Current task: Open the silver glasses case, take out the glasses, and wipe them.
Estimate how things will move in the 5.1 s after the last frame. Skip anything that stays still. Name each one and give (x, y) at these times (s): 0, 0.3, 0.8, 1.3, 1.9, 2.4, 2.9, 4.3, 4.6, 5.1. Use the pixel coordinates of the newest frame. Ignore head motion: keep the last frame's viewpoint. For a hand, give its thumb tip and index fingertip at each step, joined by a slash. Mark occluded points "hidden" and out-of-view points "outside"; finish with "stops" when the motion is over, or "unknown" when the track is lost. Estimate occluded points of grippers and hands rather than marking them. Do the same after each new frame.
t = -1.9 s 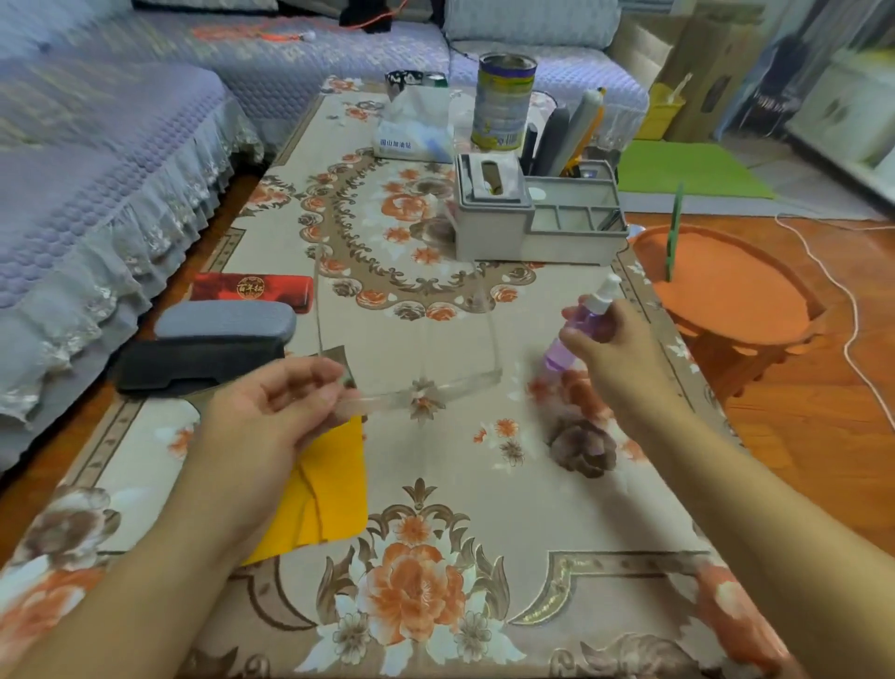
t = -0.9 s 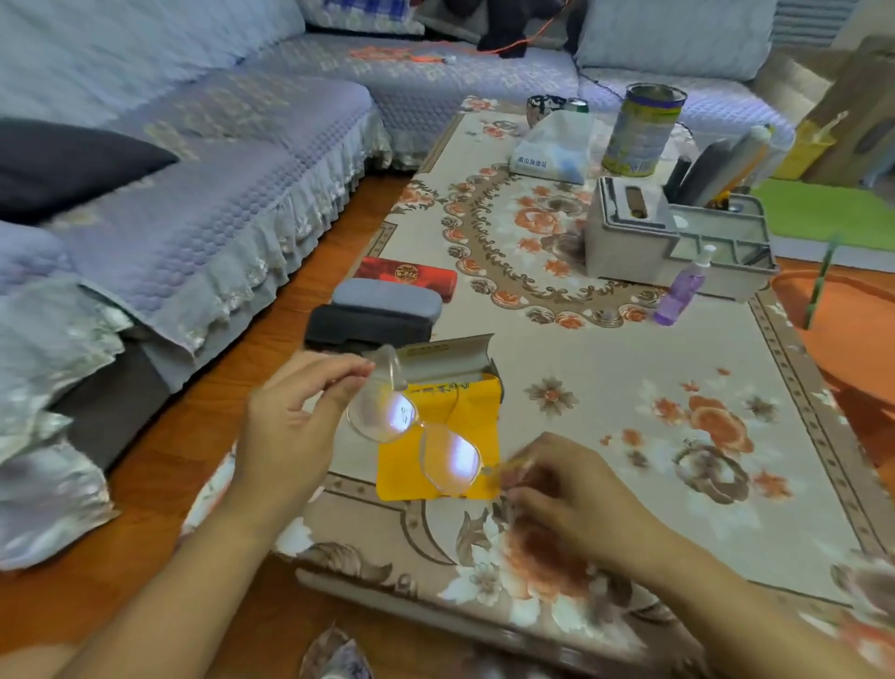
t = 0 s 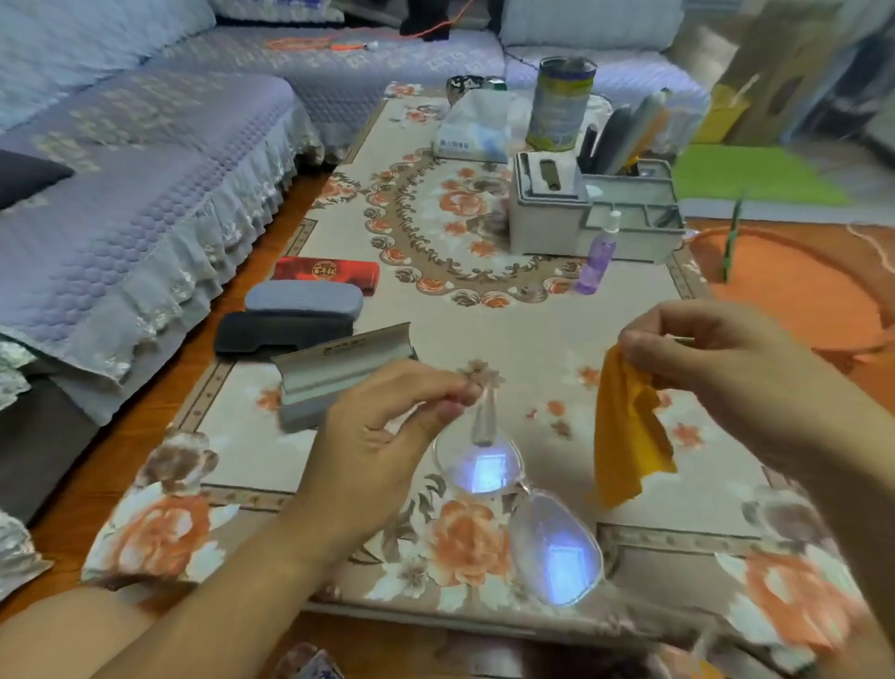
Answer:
clear-framed eyeglasses: (520, 487) (592, 498) (603, 511) (608, 523) (607, 521) (604, 507) (589, 542) (555, 431) (533, 416) (592, 538)
yellow cleaning cloth: (629, 427) (571, 432) (554, 480) (530, 515) (529, 503) (531, 483) (532, 509) (572, 418) (627, 402) (537, 505)
left hand: (457, 393)/(473, 389) (535, 407)/(558, 400) (546, 421)/(566, 409) (557, 429)/(571, 418) (552, 418)/(561, 402) (549, 405)/(559, 385) (552, 410)/(560, 401) (480, 368)/(494, 353) (459, 348)/(464, 336) (545, 412)/(565, 408)
right hand: (613, 335)/(618, 367) (581, 417)/(589, 439) (552, 465)/(543, 457) (540, 495)/(527, 479) (541, 458)/(528, 465) (537, 422)/(546, 443) (541, 503)/(526, 495) (574, 413)/(558, 413) (642, 375)/(609, 389) (556, 497)/(520, 491)

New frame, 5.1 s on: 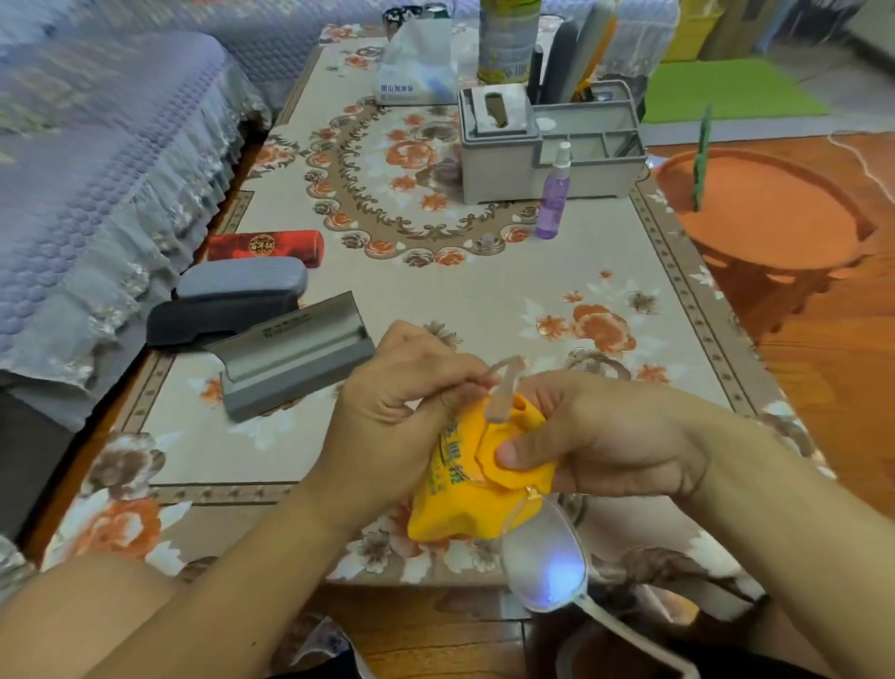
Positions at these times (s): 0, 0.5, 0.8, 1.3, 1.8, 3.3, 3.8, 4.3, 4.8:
clear-framed eyeglasses: (531, 501) (531, 492) (537, 514) (474, 391) (469, 390) (463, 385) (460, 385) (463, 394) (466, 408)
yellow cleaning cloth: (475, 473) (472, 464) (478, 482) (618, 307) (600, 329) (512, 474) (506, 480) (502, 486) (499, 514)
left hand: (476, 374)/(496, 368) (475, 363)/(488, 360) (492, 398)/(506, 391) (392, 337)/(407, 325) (398, 328)/(408, 316) (397, 322)/(405, 293) (399, 316)/(404, 295) (412, 328)/(427, 314) (418, 330)/(434, 313)
right hand: (495, 462)/(458, 461) (487, 456)/(452, 452) (457, 476)/(451, 452) (629, 266)/(604, 278) (604, 310)/(579, 289) (489, 406)/(475, 439) (478, 403)/(477, 433) (472, 449)/(482, 447) (495, 515)/(475, 504)

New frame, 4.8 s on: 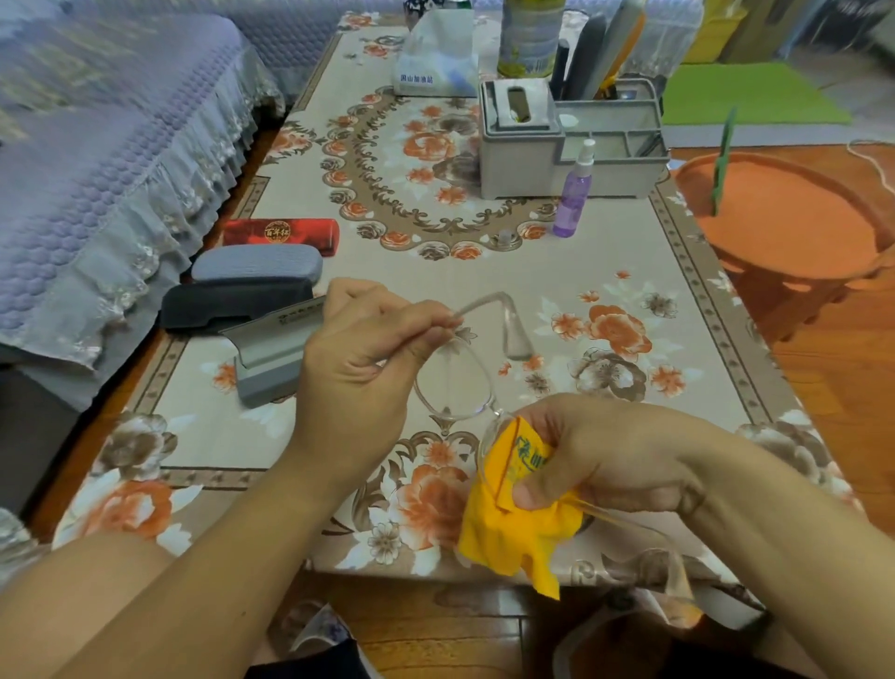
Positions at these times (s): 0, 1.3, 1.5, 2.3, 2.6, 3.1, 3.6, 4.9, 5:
clear-framed eyeglasses: (487, 403) (487, 400) (489, 407) (472, 360) (485, 378) (456, 339) (465, 370) (480, 373) (476, 385)
yellow cleaning cloth: (515, 511) (522, 503) (513, 501) (627, 329) (614, 343) (529, 400) (503, 449) (513, 449) (515, 479)
left hand: (443, 323)/(460, 306) (431, 313)/(445, 292) (437, 319)/(455, 310) (385, 306)/(395, 291) (428, 323)/(437, 307) (429, 314)/(439, 296) (436, 312)/(441, 301) (416, 301)/(423, 282) (417, 298)/(429, 282)
right hand: (511, 511)/(491, 500) (511, 464)/(506, 480) (508, 502)/(492, 495) (637, 277)/(614, 295) (621, 295)/(602, 263) (599, 332)/(571, 331) (507, 403)/(492, 428) (515, 401)/(502, 425) (511, 446)/(498, 462)

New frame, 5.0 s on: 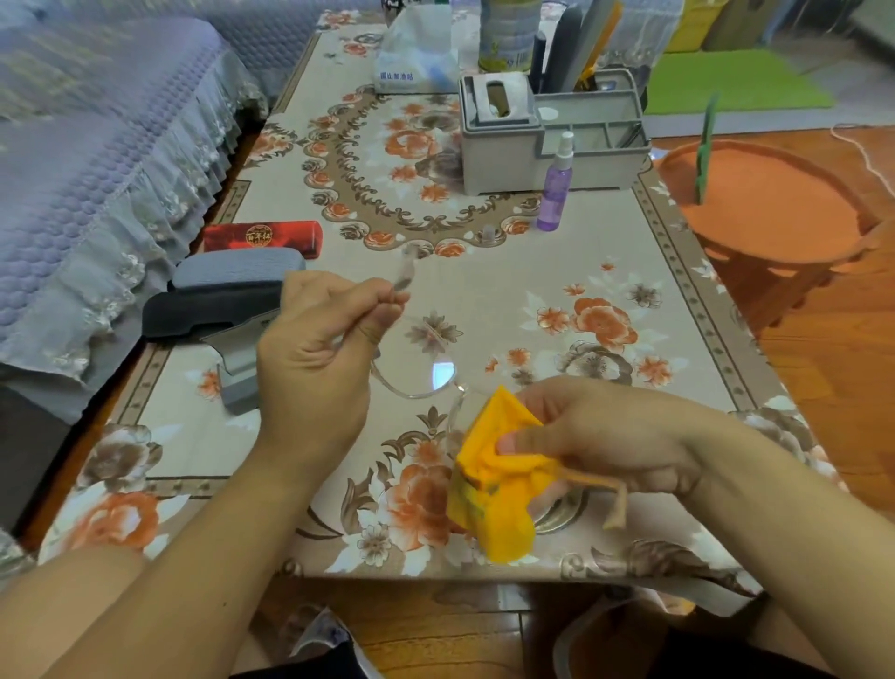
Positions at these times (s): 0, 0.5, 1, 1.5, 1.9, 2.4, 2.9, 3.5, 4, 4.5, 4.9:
clear-framed eyeglasses: (456, 384) (452, 363) (491, 422) (538, 474) (538, 493) (519, 514) (504, 418) (501, 506) (524, 496) (521, 489) (476, 411)
yellow cleaning cloth: (499, 476) (487, 427) (516, 377) (482, 434) (480, 469) (477, 471) (512, 359) (467, 467) (483, 453) (475, 449) (478, 462)
left hand: (392, 298)/(404, 282) (398, 299)/(406, 287) (422, 323)/(438, 320) (486, 366)/(501, 351) (499, 383)/(516, 361) (484, 363)/(503, 359) (428, 339)/(441, 328) (432, 338)/(448, 322) (457, 346)/(470, 333) (461, 346)/(477, 327) (430, 316)/(443, 293)
right hand: (495, 444)/(481, 459) (488, 389)/(463, 401) (534, 353)/(487, 352) (474, 431)/(478, 426) (466, 467)/(446, 435) (484, 466)/(460, 468) (508, 360)/(483, 364) (482, 473)/(450, 458) (481, 424)/(457, 440) (470, 430)/(450, 440) (482, 464)/(443, 420)

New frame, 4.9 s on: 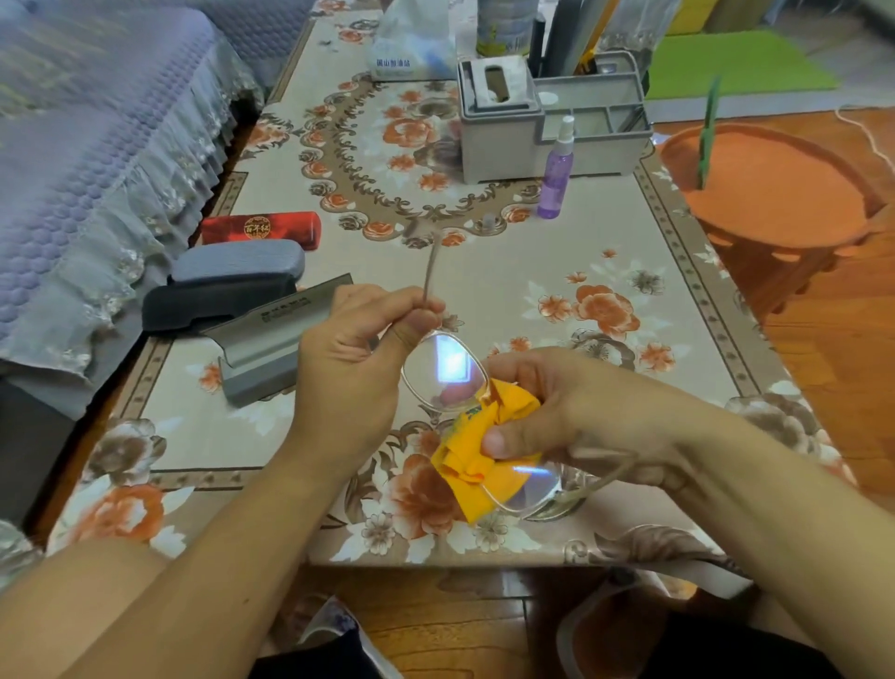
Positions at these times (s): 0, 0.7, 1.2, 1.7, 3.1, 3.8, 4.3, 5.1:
clear-framed eyeglasses: (478, 399) (499, 400) (632, 436) (711, 429) (730, 360) stops
yellow cleaning cloth: (481, 451) (513, 439) (610, 407) (652, 451) (715, 374) (637, 487) (682, 450) (555, 451)
left hand: (431, 304)/(443, 280) (443, 318)/(462, 304) (505, 341)/(527, 315) (522, 328)/(535, 307) (616, 390)/(587, 348) (594, 442)/(630, 434) (584, 522)/(585, 471) (517, 354)/(550, 360)
right hand: (485, 452)/(445, 409) (498, 419)/(445, 405) (588, 366)/(543, 351) (632, 460)/(590, 383) (705, 327)/(716, 316) (649, 463)/(615, 459) (736, 373)/(738, 402) (661, 329)/(534, 391)

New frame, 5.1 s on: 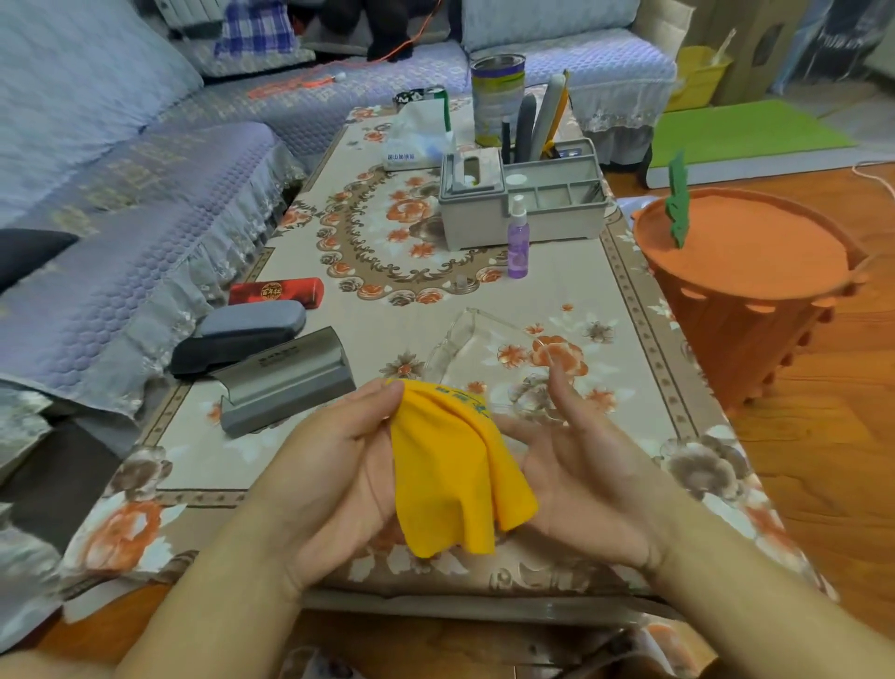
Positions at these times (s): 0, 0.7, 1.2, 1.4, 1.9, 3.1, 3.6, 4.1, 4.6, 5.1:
yellow cleaning cloth: (453, 469) (458, 411) (468, 409) (475, 376) (476, 394) (482, 428) (476, 409) (436, 458) (271, 422) (275, 380)
left hand: (406, 382)/(445, 390) (383, 371)/(382, 359) (389, 344)/(400, 343) (394, 357)/(400, 337) (394, 364)/(406, 361) (397, 370)/(421, 390) (416, 431)/(407, 371) (367, 455)/(372, 459) (216, 440)/(218, 411) (224, 409)/(241, 400)
right hand: (545, 366)/(459, 423) (536, 383)/(532, 363) (559, 372)/(550, 343) (561, 368)/(567, 333) (568, 362)/(558, 354) (563, 380)/(546, 407) (556, 423)/(543, 378) (519, 430)/(511, 449) (334, 399)/(311, 377) (342, 363)/(329, 368)

